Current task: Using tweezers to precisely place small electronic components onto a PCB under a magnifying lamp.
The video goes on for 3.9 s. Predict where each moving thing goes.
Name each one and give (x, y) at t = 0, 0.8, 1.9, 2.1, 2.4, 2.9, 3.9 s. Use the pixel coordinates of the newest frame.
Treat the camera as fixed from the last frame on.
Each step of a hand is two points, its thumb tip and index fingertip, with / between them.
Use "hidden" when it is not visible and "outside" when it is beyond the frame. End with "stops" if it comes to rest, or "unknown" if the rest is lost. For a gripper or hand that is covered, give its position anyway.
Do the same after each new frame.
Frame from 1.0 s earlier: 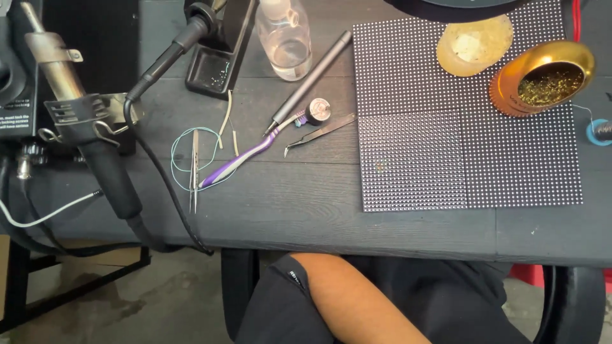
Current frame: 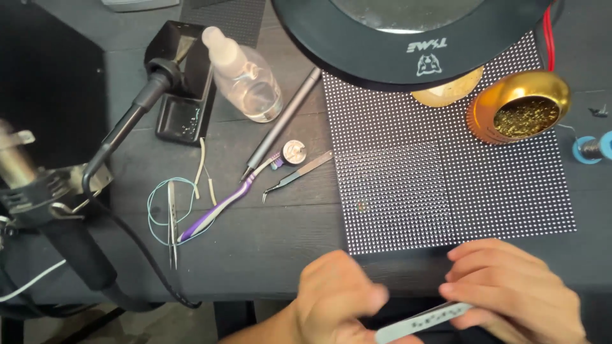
silver curved-tip tweezers with perforated handle: (423, 321) (335, 231) (347, 216) (356, 223) (357, 229) (363, 224) (362, 227)
left hand: (405, 343)/(367, 316) (352, 227)/(344, 216) (366, 227)/(370, 207) (368, 224)/(370, 207) (375, 217)/(378, 206) (373, 212)/(379, 213) (372, 216)/(379, 216)
right hand: (455, 320)/(446, 290) (416, 268)/(419, 236) (419, 260)/(424, 227) (420, 262)/(425, 229) stops

